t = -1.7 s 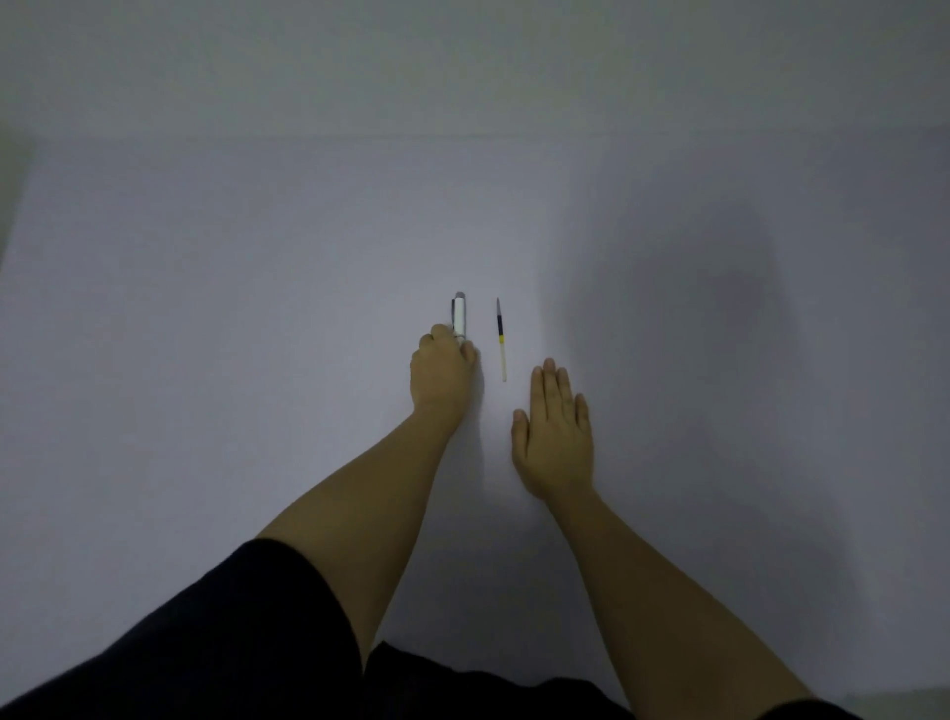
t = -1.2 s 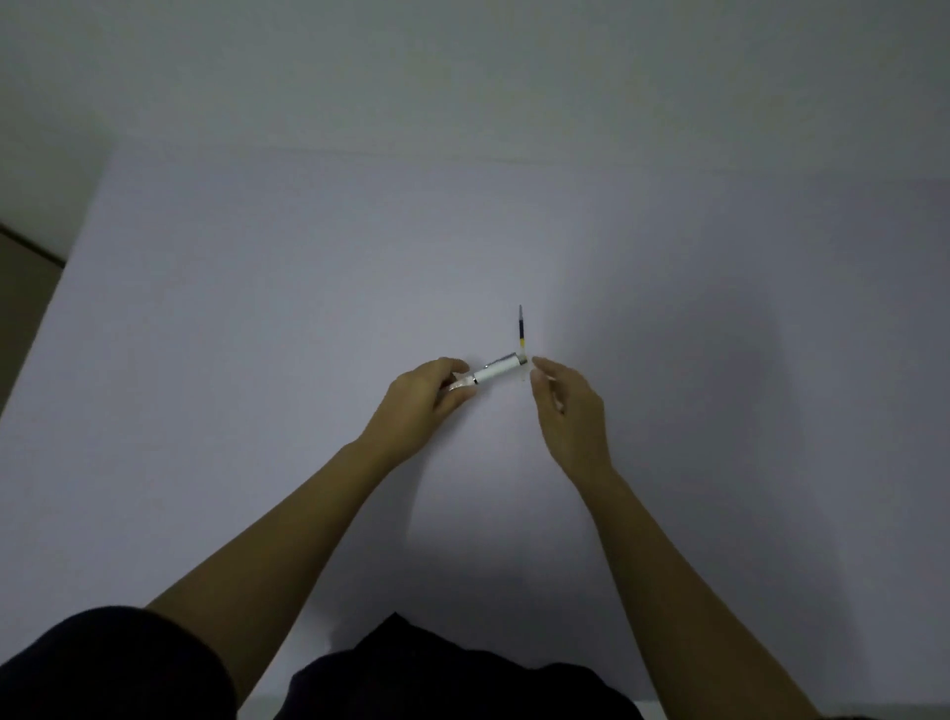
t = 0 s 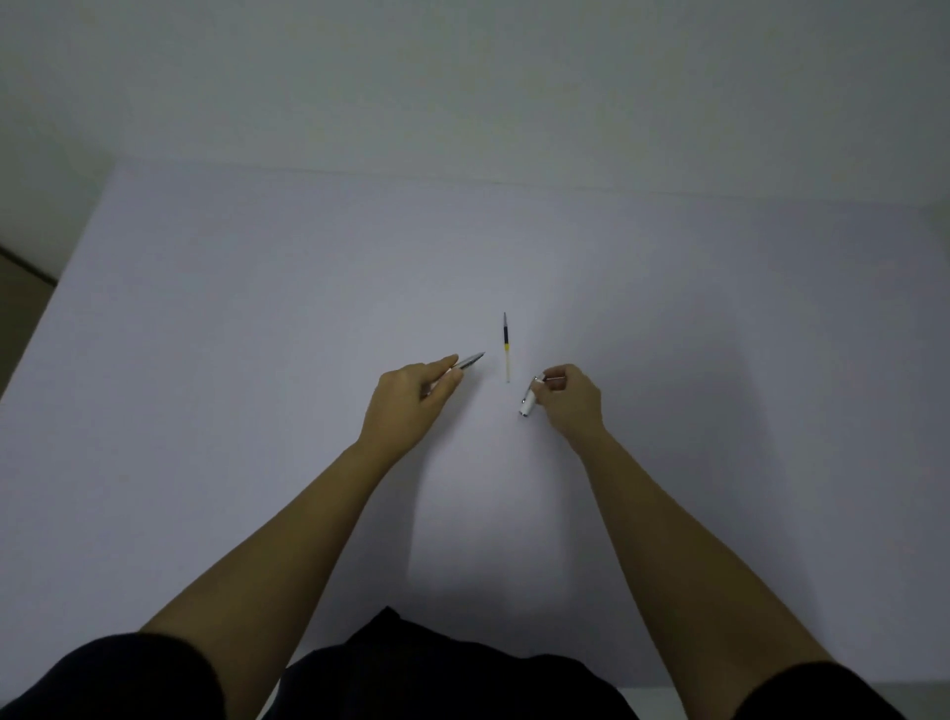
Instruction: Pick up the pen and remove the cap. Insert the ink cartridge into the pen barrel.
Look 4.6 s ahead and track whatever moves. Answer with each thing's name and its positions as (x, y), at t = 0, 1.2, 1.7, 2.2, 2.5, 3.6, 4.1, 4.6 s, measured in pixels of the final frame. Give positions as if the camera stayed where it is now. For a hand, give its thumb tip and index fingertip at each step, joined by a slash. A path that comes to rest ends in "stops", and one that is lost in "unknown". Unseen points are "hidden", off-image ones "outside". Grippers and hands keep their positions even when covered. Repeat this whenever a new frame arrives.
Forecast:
white pen barrel: (444, 376) (455, 356) (462, 367) (464, 368) (457, 365) stops
silver pen grip cone: (471, 361) (489, 357) (488, 366) (501, 369) (498, 367) (499, 362) (512, 352) (513, 349)
left hand: (455, 369)/(453, 353) (459, 357)/(468, 349) (464, 363)/(468, 369) stops
right hand: (538, 382)/(545, 377) (487, 341)/(484, 369) (491, 361)/(489, 365) (497, 374)/(493, 367) (501, 356)/(504, 375) (503, 350)/(504, 360) (503, 348)/(508, 346) (506, 355)/(509, 350)

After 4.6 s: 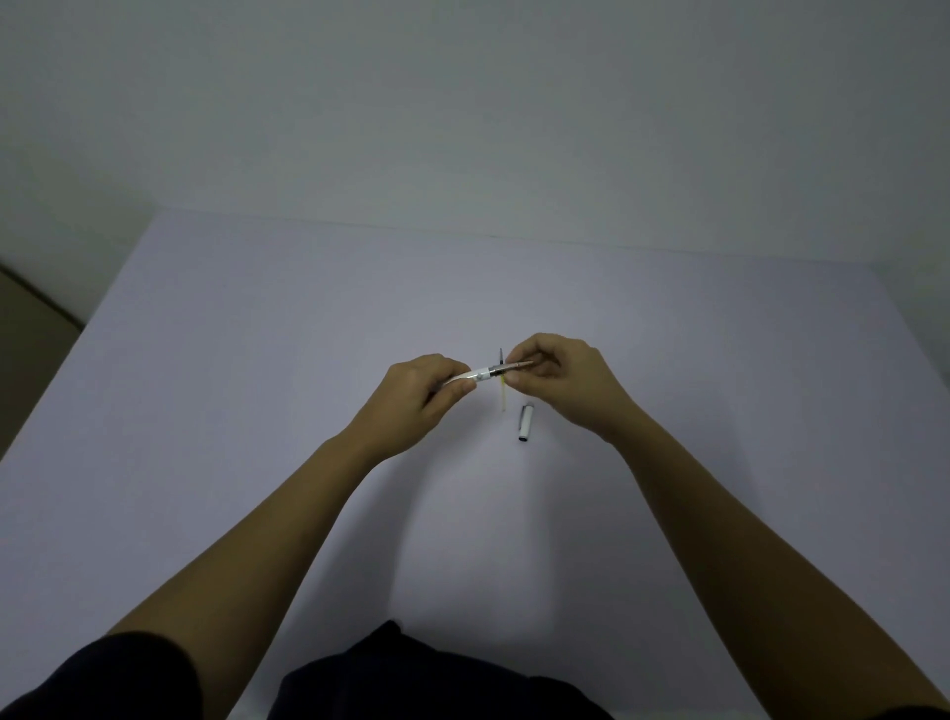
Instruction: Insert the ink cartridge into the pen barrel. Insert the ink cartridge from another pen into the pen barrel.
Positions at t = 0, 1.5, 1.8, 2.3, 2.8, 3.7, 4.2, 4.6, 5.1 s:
white pen barrel: (463, 377) (450, 368) (453, 365) (464, 376) (452, 354) (453, 345) (435, 343) (455, 346) (466, 349)
silver pen grip cone: (511, 367) (537, 429) stops
white ink cartridge: hidden (485, 342) (488, 339) (501, 337) (517, 370) (514, 376) stops
ink cartridge with yellow band: (502, 382) (502, 382) (502, 382) (502, 382) (502, 382) (493, 341) (485, 310) (509, 286) (513, 316)
left hand: (467, 376)/(470, 383) (455, 366)/(463, 374) (460, 361)/(468, 369) (464, 376)/(470, 382) (460, 349)/(463, 355) (460, 341)/(461, 346) (442, 340)/(442, 349) (454, 346)/(458, 354) (459, 349)/(468, 355)
right hand: (504, 374)/(506, 369) (536, 420)/(544, 420) (543, 392)/(542, 398) (516, 329)/(509, 326) (514, 354)/(527, 356) (503, 366)/(508, 359) (492, 325)/(493, 326) (521, 290)/(523, 291) (516, 303)/(518, 304)

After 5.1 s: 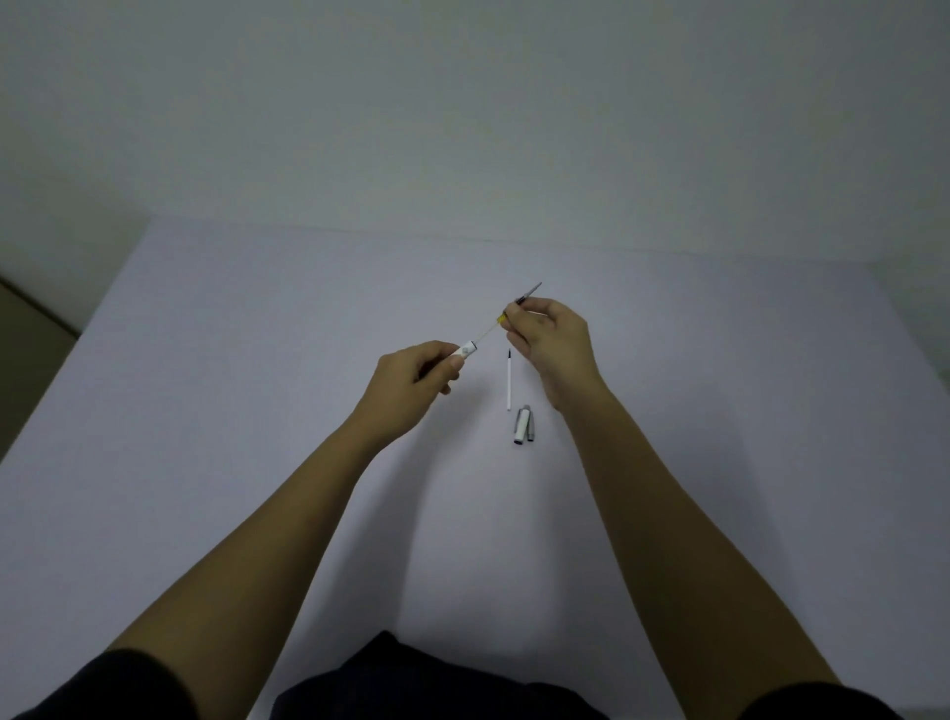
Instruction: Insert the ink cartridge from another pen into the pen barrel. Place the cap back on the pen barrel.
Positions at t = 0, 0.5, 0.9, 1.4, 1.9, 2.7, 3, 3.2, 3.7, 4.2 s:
white pen barrel: (460, 353) (453, 332) (456, 329) (458, 338) (453, 366) (448, 365) (447, 363) (453, 367) (453, 368) (461, 372)
silver pen grip cone: (531, 426) (531, 426) (531, 426) (535, 407) (524, 332) (506, 349) (505, 350) (497, 356) (485, 363) (488, 366)
ink cartridge with yellow band: (502, 319) (475, 314) (476, 309) (478, 318) (477, 353) (472, 358) (469, 359) (471, 363) hidden hidden
left hand: (453, 352)/(462, 359) (451, 333)/(457, 340) (454, 330)/(460, 337) (454, 339)/(459, 346) (451, 365)/(455, 376) (446, 365)/(450, 377) (442, 364)/(446, 379) (448, 367)/(456, 377) (450, 369)/(459, 372) (455, 368)/(463, 381)
right hand: (509, 306)/(512, 307) (515, 341)/(510, 331) (540, 423)/(546, 421) (536, 401)/(534, 402) (531, 333)/(527, 324) (506, 350)/(507, 343) (501, 353)/(500, 344) (493, 360)/(491, 353) (483, 360)/(483, 366) (492, 369)/(486, 362)

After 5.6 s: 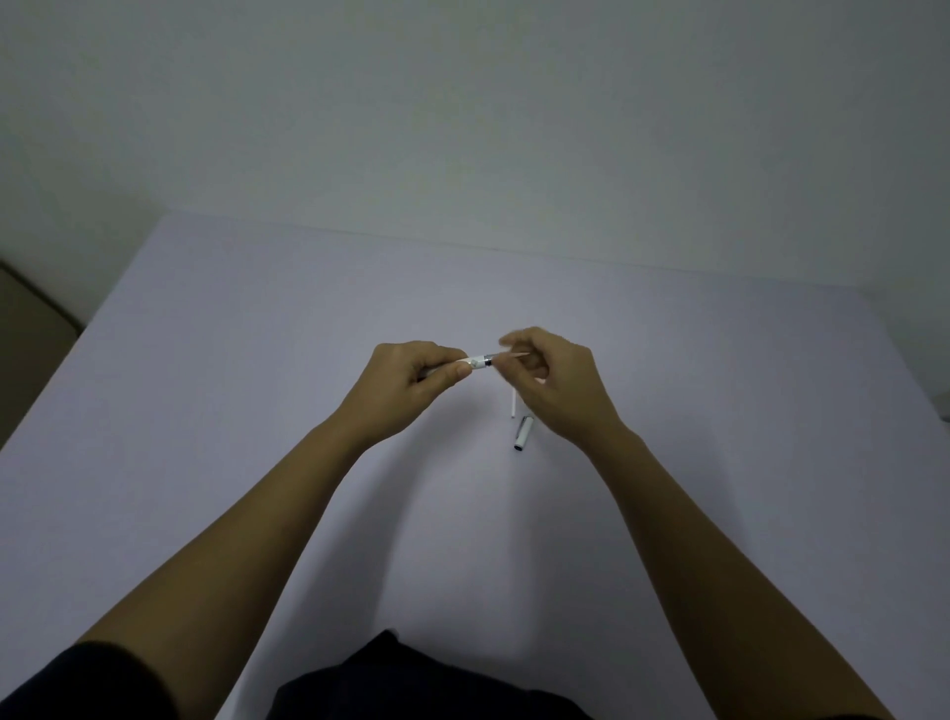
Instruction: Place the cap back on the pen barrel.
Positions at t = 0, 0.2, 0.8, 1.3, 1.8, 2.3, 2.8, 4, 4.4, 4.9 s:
white pen barrel: (468, 361) (470, 362) (469, 362) (473, 359) (474, 359) (470, 352) (466, 336) (448, 367) (457, 362) (460, 385)
white pen cap with clip: (522, 432) (522, 432) (522, 432) (522, 432) (522, 432) (522, 432) (522, 431) (519, 343) (495, 350) (478, 361)
silver pen grip cone: (503, 356) (496, 361) (496, 358) (499, 355) (497, 356) (507, 343) (502, 326) (477, 360) hidden hidden
left hand: (465, 363)/(473, 368) (467, 364)/(475, 367) (466, 362)/(474, 368) (469, 360)/(476, 366) (470, 359)/(478, 364) (465, 355)/(475, 352) (463, 337)/(472, 344) (445, 368)/(448, 381) (454, 362)/(448, 382) (461, 385)/(440, 415)
right hand: (499, 356)/(499, 354) (499, 355)/(500, 356) (499, 360)/(501, 354) (505, 349)/(505, 352) (504, 347)/(504, 353) (509, 348)/(509, 317) (529, 416)/(543, 419) (517, 347)/(525, 328) (491, 354)/(495, 341) (496, 357)/(509, 338)

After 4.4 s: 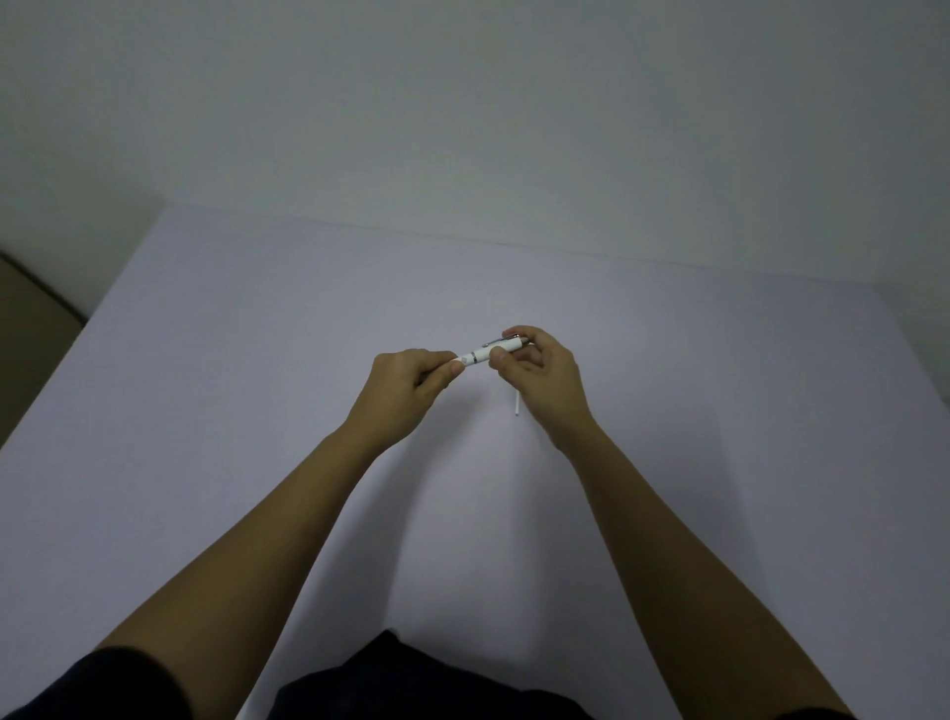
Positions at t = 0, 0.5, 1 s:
white pen barrel: (460, 361) (463, 383) (475, 388)
white pen cap with clip: (499, 349) (481, 361) (477, 367)
left hand: (457, 360)/(451, 380) (465, 383)/(443, 413) (476, 388)/(469, 392)
right hand: (494, 352)/(499, 339) (500, 354)/(513, 335) (532, 406)/(543, 376)

